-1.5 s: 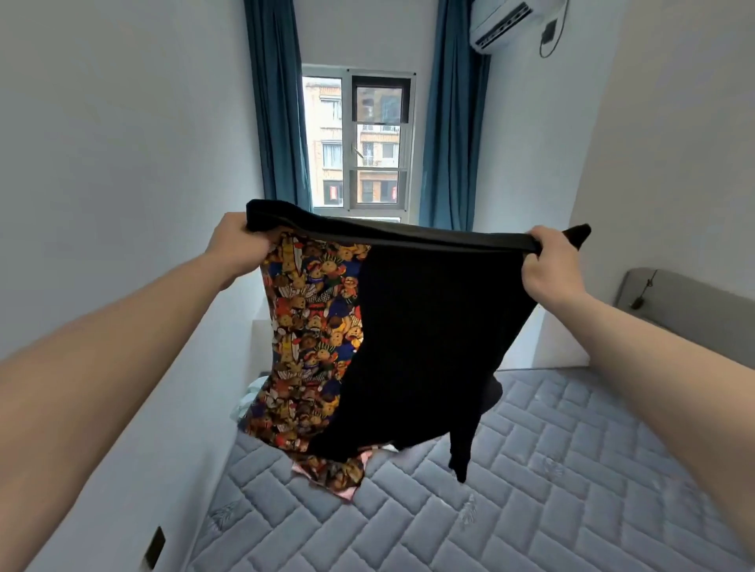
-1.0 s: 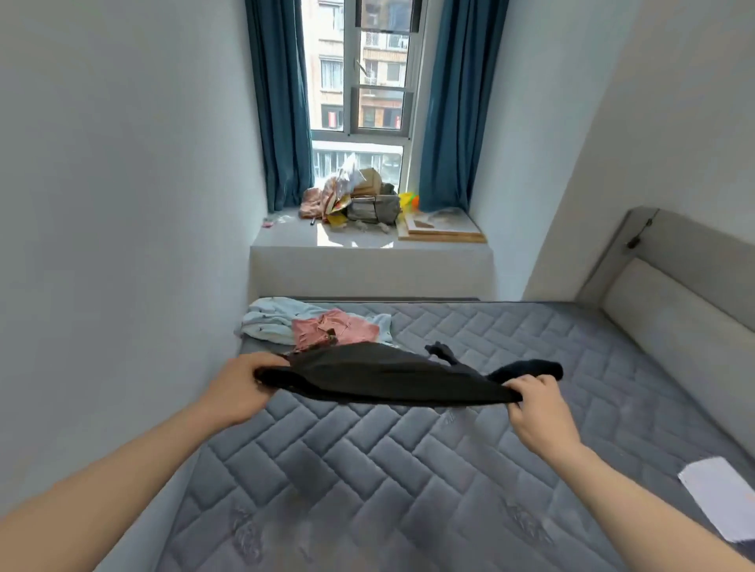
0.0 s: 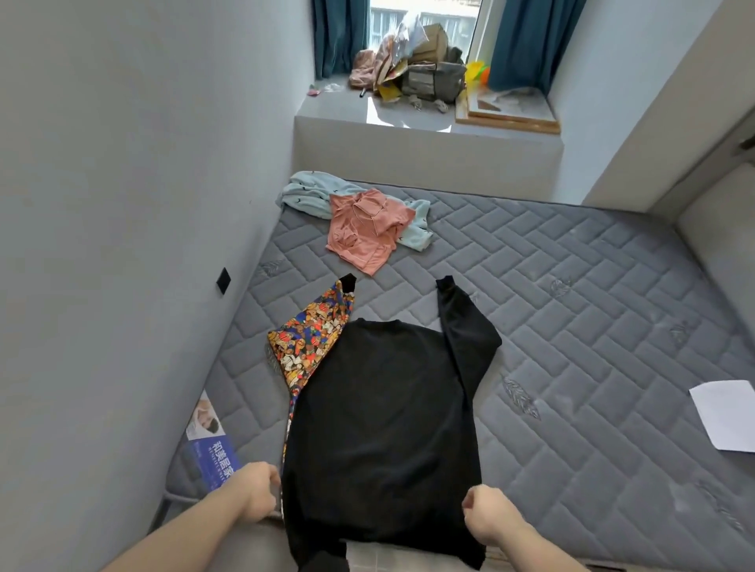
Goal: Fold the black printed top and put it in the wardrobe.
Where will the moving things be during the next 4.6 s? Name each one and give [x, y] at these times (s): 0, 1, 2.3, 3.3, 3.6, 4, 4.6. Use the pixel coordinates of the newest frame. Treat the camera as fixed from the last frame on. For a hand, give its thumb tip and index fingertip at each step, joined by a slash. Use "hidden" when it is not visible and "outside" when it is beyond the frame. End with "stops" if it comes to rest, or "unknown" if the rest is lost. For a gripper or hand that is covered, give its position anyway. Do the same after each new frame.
black top with colorful printed sleeve: [383, 430] [379, 393] [385, 404] [382, 385] [384, 391] [378, 397] [371, 387]
left hand: [268, 495]/[278, 481] [340, 342]/[341, 338] [330, 349]/[316, 344] [367, 351]/[344, 330] [357, 372]/[350, 352] [297, 396]/[292, 398] [303, 359]/[293, 351]
right hand: [473, 508]/[463, 510] [392, 400]/[399, 387] [363, 440]/[373, 429] [347, 436]/[345, 435] [349, 437]/[349, 438] [355, 429]/[359, 424] [383, 393]/[383, 387]

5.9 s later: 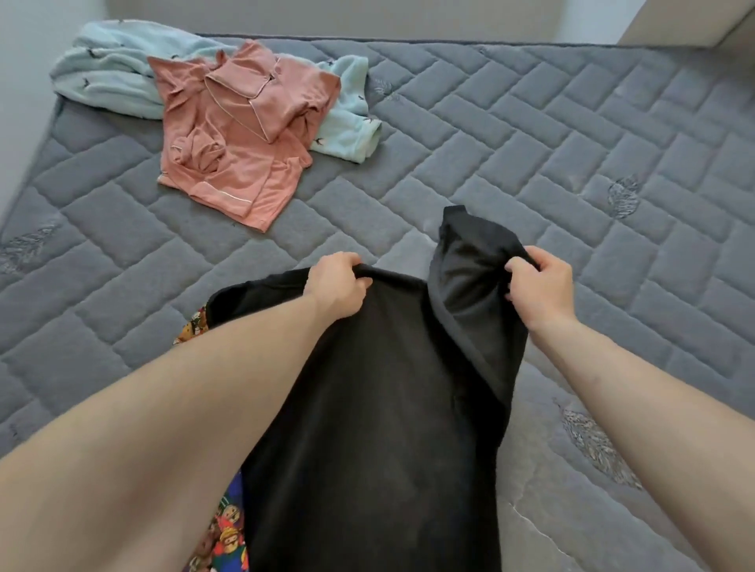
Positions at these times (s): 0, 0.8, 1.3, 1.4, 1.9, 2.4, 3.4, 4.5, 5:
black top with colorful printed sleeve: [383, 436] [308, 456] [288, 491] [276, 508] [289, 509] [292, 508] [318, 558] [378, 509] [314, 541]
left hand: [366, 279]/[363, 281] [216, 399]/[242, 386] outside outside outside outside outside outside outside
right hand: [509, 270]/[498, 274] [413, 527]/[386, 543] [375, 509]/[366, 503] [352, 524]/[323, 514] outside/[382, 566] outside/[359, 558] outside outside outside

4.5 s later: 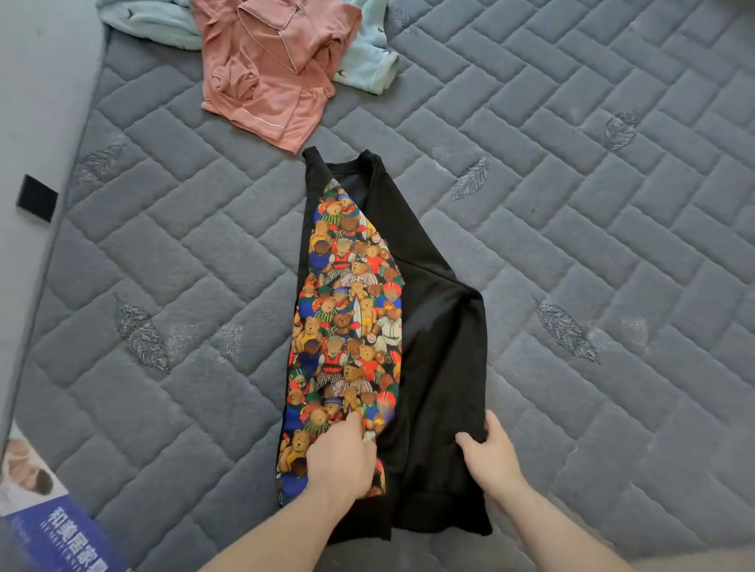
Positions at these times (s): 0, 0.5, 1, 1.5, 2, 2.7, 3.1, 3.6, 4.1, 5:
black top with colorful printed sleeve: [387, 354] [344, 353] [325, 350] [314, 344] [308, 330] [308, 292] [309, 287] [303, 278] [289, 304] [306, 355]
left hand: [372, 431]/[360, 425] [336, 506]/[356, 479] [282, 394]/[279, 393] [257, 375]/[258, 383] [264, 315]/[257, 303] [291, 270]/[244, 233] [306, 283]/[244, 233] [306, 282]/[242, 231] [295, 311]/[300, 273] [304, 323]/[295, 283]
right hand: [459, 438]/[459, 415] [356, 456]/[366, 373] [285, 463]/[299, 380] [356, 337]/[344, 300] [295, 290]/[304, 251] [305, 235]/[308, 201] [321, 180]/[353, 140] [294, 176]/[302, 164] [300, 207]/[271, 178] [311, 315]/[315, 281]

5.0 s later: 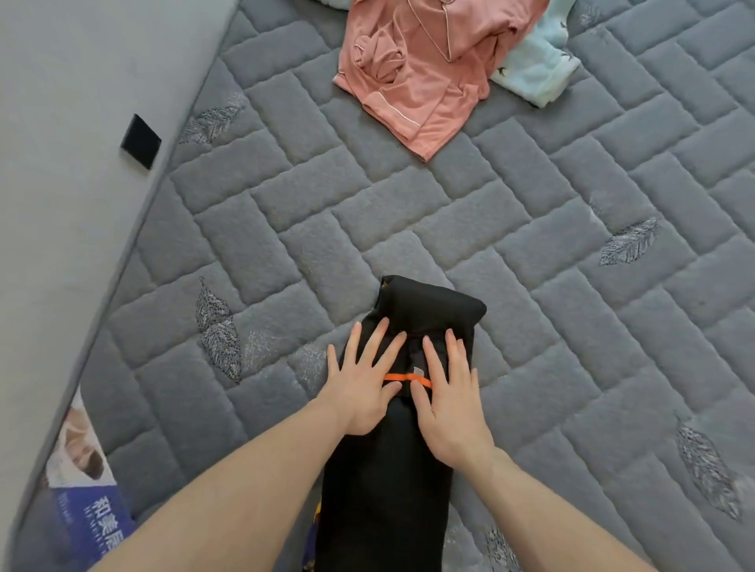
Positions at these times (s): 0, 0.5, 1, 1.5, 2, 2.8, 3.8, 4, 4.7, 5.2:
black top with colorful printed sleeve: [399, 425] [400, 427] [398, 458] [398, 489] [397, 482] [436, 405] [429, 351] [425, 352] outside hidden
left hand: [401, 377]/[402, 330] [397, 376]/[396, 329] [381, 403]/[400, 348] [369, 430]/[388, 399] outside/[339, 563] [409, 378]/[433, 365] [448, 295]/[394, 285] [442, 292]/[380, 292] outside/[636, 523] unknown
right hand: [415, 378]/[428, 336] [410, 380]/[427, 337] [432, 390]/[428, 372] [432, 434]/[427, 375] [430, 424]/[430, 367] [455, 448]/[446, 443] [475, 316]/[480, 332] [475, 315]/[474, 332] outside/[729, 557] unknown

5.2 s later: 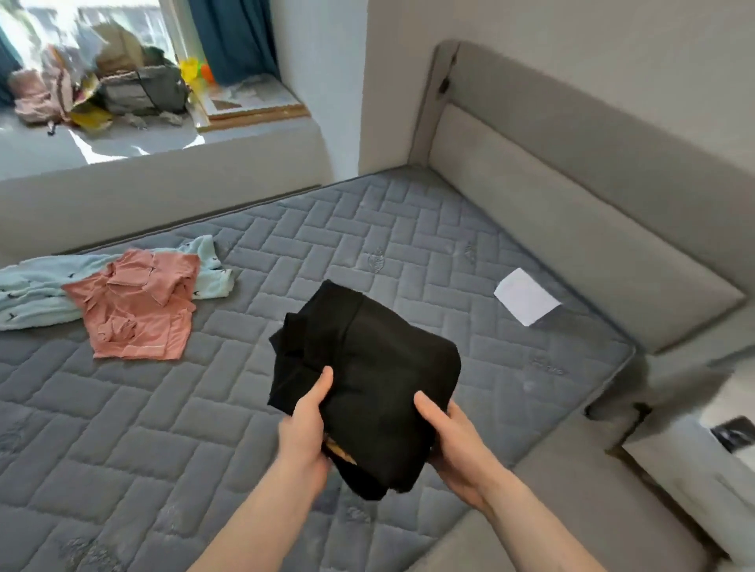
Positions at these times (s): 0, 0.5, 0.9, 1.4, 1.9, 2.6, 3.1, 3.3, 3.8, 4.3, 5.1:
black top with colorful printed sleeve: [368, 383] outside outside hidden hidden hidden hidden hidden hidden hidden hidden
left hand: [346, 370]/[342, 374] [681, 465]/[588, 390] outside unknown
right hand: [408, 396]/[409, 376] outside outside unknown

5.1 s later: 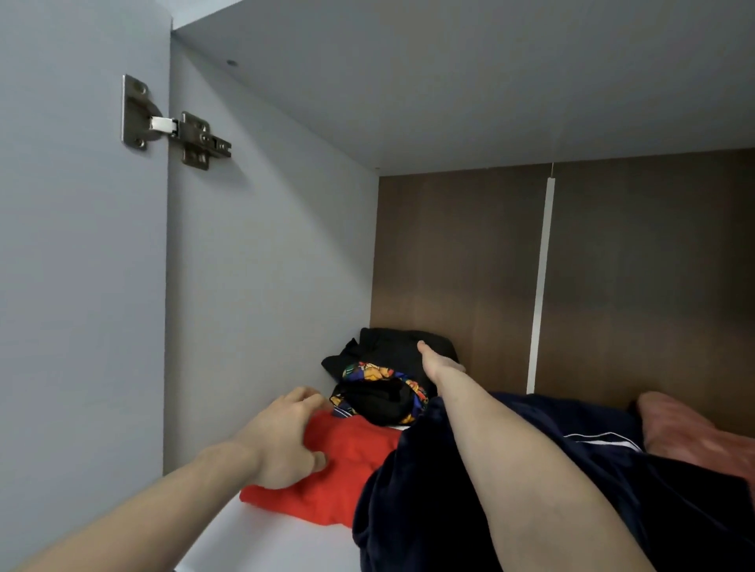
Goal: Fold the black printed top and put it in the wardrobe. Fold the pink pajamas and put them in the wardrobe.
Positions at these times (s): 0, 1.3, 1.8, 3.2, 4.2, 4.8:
black top with colorful printed sleeve: [387, 375] outside hidden hidden hidden hidden

